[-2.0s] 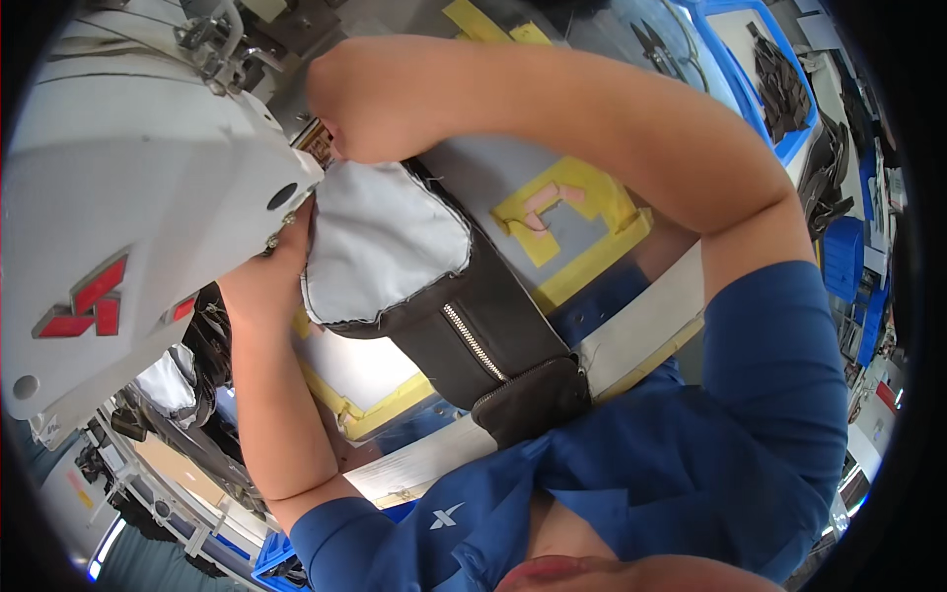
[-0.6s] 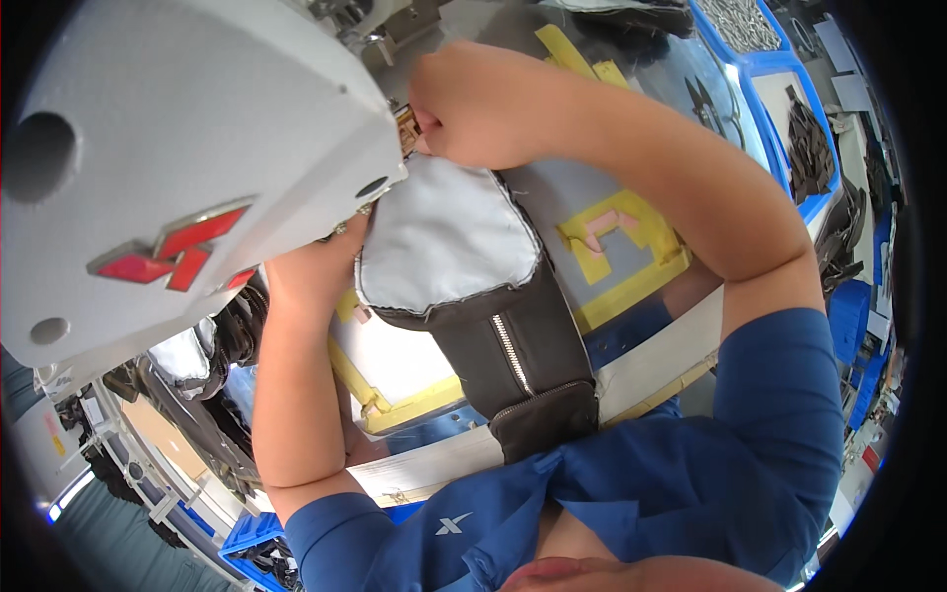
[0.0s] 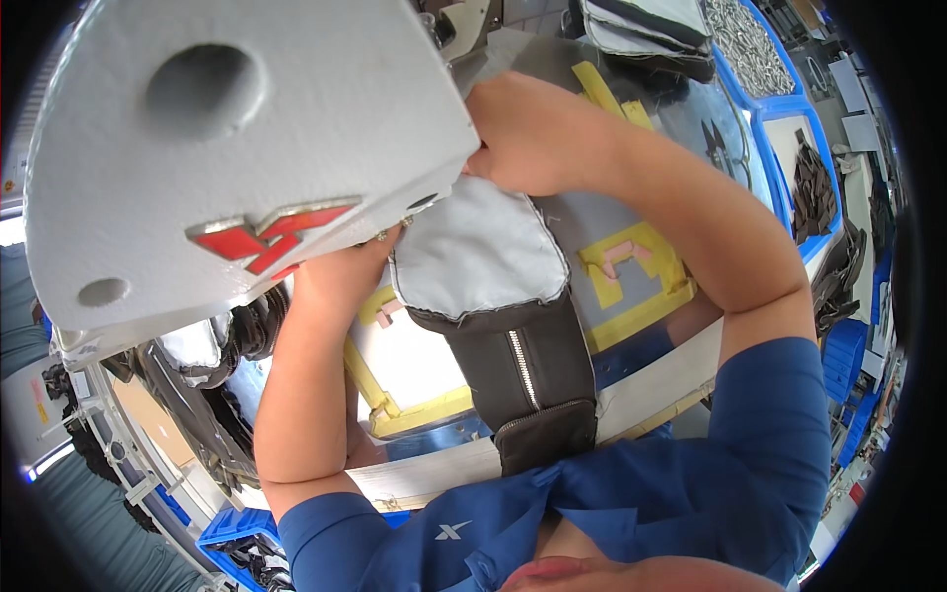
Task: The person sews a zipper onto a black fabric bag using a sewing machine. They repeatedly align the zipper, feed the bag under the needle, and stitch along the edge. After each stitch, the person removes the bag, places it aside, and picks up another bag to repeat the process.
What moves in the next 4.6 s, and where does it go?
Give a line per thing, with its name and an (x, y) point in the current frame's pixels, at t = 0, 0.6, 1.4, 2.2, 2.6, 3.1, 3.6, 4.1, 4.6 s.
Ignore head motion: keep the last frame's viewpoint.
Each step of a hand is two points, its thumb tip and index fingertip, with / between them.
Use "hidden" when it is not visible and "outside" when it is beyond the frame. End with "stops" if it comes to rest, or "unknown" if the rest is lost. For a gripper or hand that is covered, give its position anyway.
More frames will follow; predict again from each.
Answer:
black zippered bag with white-lined end pockets: (511, 323) (514, 318) (521, 321) (506, 336) (507, 334) (506, 336) (499, 337) (523, 328) (535, 343)
left hand: (400, 213)/(386, 189) (400, 216)/(386, 191) (492, 361)/(455, 289) (472, 350)/(449, 276) (474, 351)/(448, 281) (470, 356)/(445, 291) (463, 357)/(447, 286) (486, 339)/(478, 267) (476, 342)/(501, 297)
right hand: (465, 161)/(484, 146) (473, 156)/(491, 148) (471, 161)/(491, 152) (450, 166)/(472, 159) (476, 168)/(486, 161) (462, 156)/(470, 147) (465, 155)/(471, 146) (481, 146)/(489, 136) (495, 153)/(502, 142)

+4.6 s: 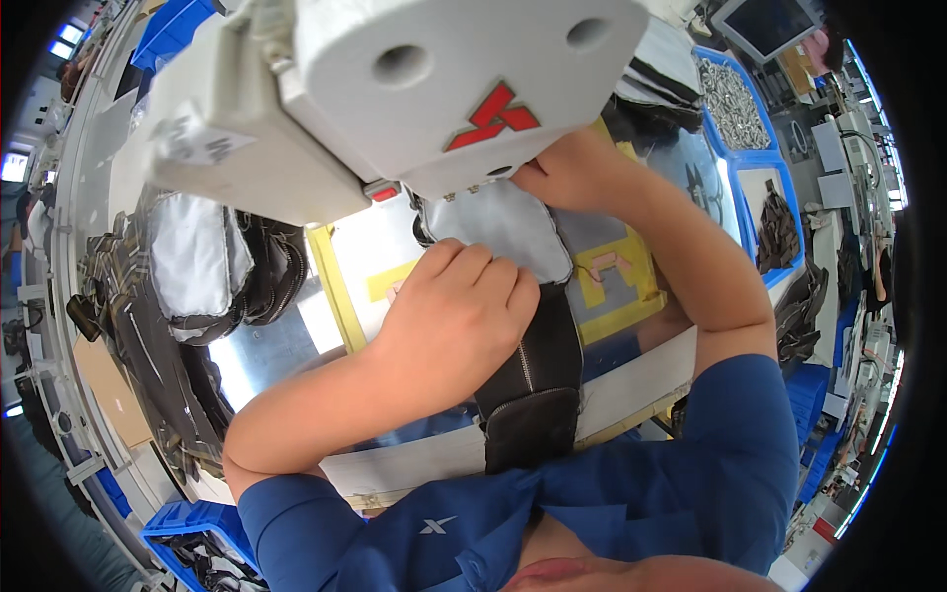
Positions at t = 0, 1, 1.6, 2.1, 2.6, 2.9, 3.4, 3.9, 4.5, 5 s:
black zippered bag with white-lined end pockets: (536, 329) (863, 351) (856, 380) (817, 356) (859, 409) (859, 411) (847, 401) (754, 334) (743, 336) (762, 355)
left hand: (487, 320)/(515, 280) (490, 258)/(487, 223) (487, 248)/(486, 218) (481, 247)/(476, 217) (486, 246)/(483, 215) (483, 250)/(481, 219) (480, 246)/(472, 215) (472, 252)/(469, 225) (453, 264)/(469, 237) (459, 263)/(471, 236)

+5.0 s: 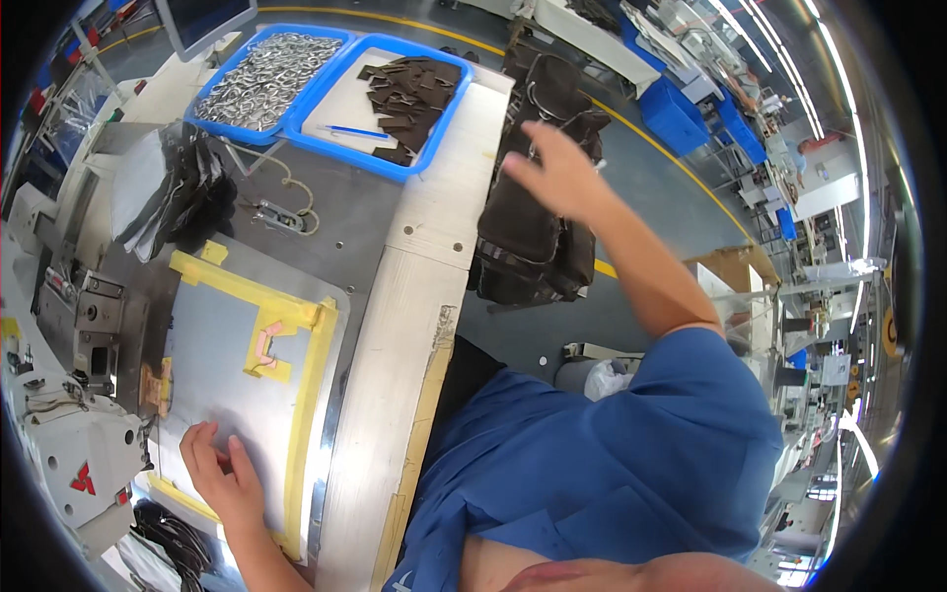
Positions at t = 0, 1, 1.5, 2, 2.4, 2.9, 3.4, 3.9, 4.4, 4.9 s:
black zipper panel with plaid ends: hidden outside outside outside outside (167, 516) (281, 483) (290, 506) (305, 510) (306, 515)
left hand: (227, 443)/(211, 424) (241, 428)/(222, 413) (260, 424)/(239, 410) (214, 586)/outside outside outside (233, 481)/(220, 459) (270, 500)/(242, 478) (290, 508)/(256, 495) (270, 533)/(257, 549)
right hand: (510, 165)/(524, 127) (467, 359)/(349, 244) (341, 523)/(268, 455) (215, 522)/(143, 405) (224, 393)/(250, 394) (315, 579)/(228, 532) (265, 495)/(228, 470) (218, 505)/(183, 466) (238, 526)/(220, 492) (252, 527)/(217, 494)

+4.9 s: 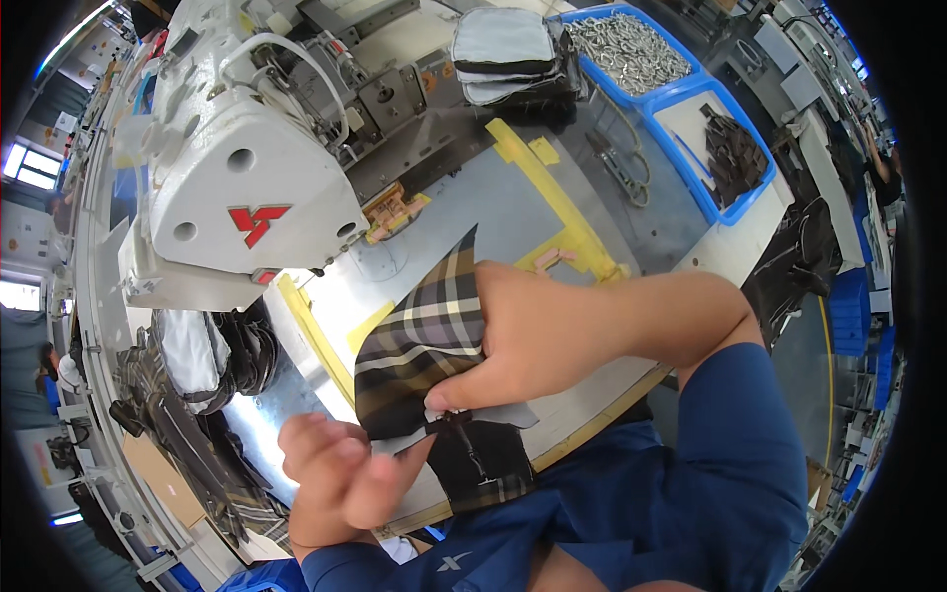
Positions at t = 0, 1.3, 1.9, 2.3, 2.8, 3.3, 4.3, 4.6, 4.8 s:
black zipper panel with plaid ends: (462, 426) (435, 419) (421, 428) (451, 456) (427, 420) (426, 417) (435, 393) (443, 401) (472, 441)
left hand: (412, 421)/(411, 433) (404, 440)/(416, 448) (442, 457)/(444, 480) (419, 444)/(418, 462) (406, 483)/(371, 441) (404, 453)/(409, 446) (452, 465)/(442, 444) (431, 454)/(435, 427) (437, 415)/(432, 403)
right hand: (437, 411)/(410, 352) (470, 402)/(404, 349) (487, 425)/(484, 416) (477, 436)/(440, 426) (478, 432)/(466, 424) (477, 446)/(468, 440) (477, 447)/(466, 437) (480, 440)/(459, 430) (468, 417)/(448, 401)

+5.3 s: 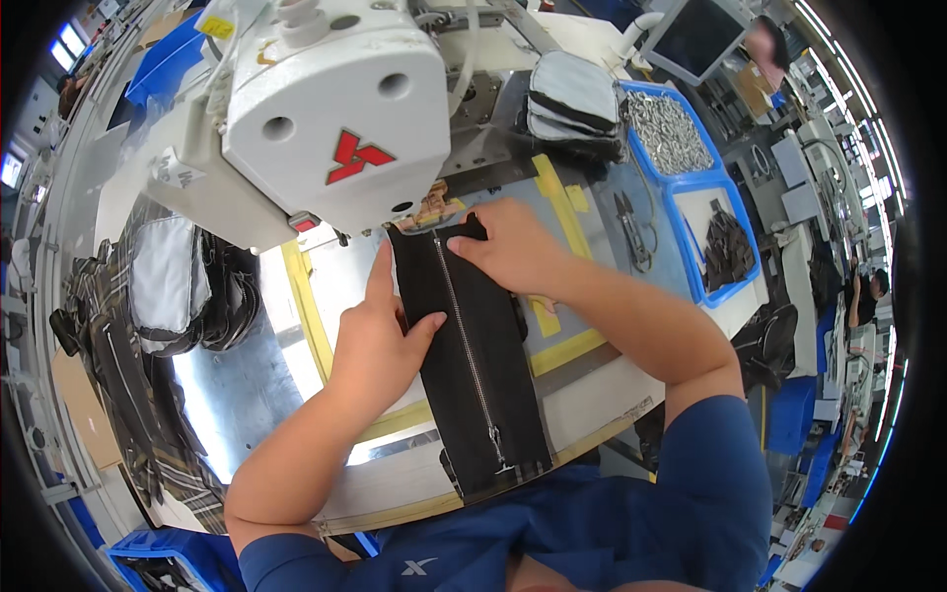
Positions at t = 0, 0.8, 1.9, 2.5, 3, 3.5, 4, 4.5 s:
small dark fabric tab: hidden hidden hidden (716, 209) (646, 209) (493, 218) (465, 230) (438, 242)
left hand: (437, 329)/(395, 269) (467, 355)/(442, 257) (457, 364)/(434, 259) (446, 352)/(430, 253) (464, 350)/(439, 250) (474, 352)/(455, 276) (477, 352)/(458, 278) (472, 350)/(460, 290)
right hand: (452, 242)/(468, 236) (456, 301)/(450, 263) (464, 306)/(458, 266) (716, 216)/(724, 215) (709, 213)/(719, 215) (507, 224)/(508, 211) (470, 267)/(456, 252) (457, 263)/(450, 251)

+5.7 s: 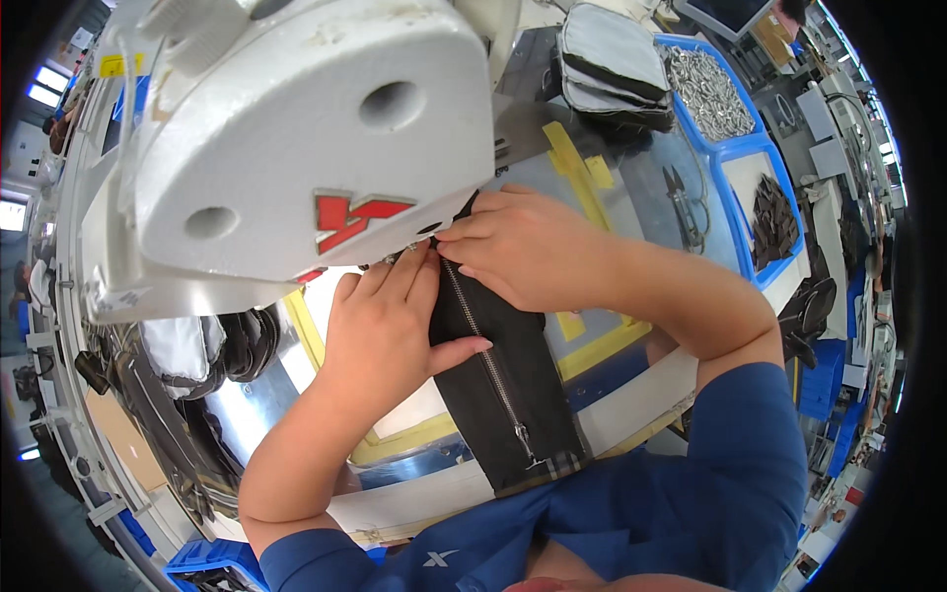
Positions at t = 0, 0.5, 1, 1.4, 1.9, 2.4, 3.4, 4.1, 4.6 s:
black zipper panel with plaid ends: (485, 352) (471, 353) (479, 353) (479, 359) (506, 350) (506, 348) (516, 347) stops
small dark fabric tab: (438, 241) hidden hidden hidden hidden hidden (466, 239) hidden hidden
small silver metal ring: hidden hidden hidden hidden hidden (662, 79) (471, 250) hidden hidden
left hand: (473, 349)/(426, 257) (468, 358)/(420, 262) (474, 359)/(423, 263) (472, 356)/(424, 264) (481, 360)/(446, 259) (477, 358)/(448, 257) (494, 353)/(475, 262) (491, 355)/(469, 257) (491, 351)/(468, 255)
right hand: (471, 273)/(453, 251) (470, 279)/(450, 262) (478, 280)/(449, 254) (472, 290)/(450, 259) (582, 192)/(580, 177) (662, 84)/(664, 84) (499, 249)/(479, 241) (483, 228)/(490, 223) (508, 260)/(483, 231)

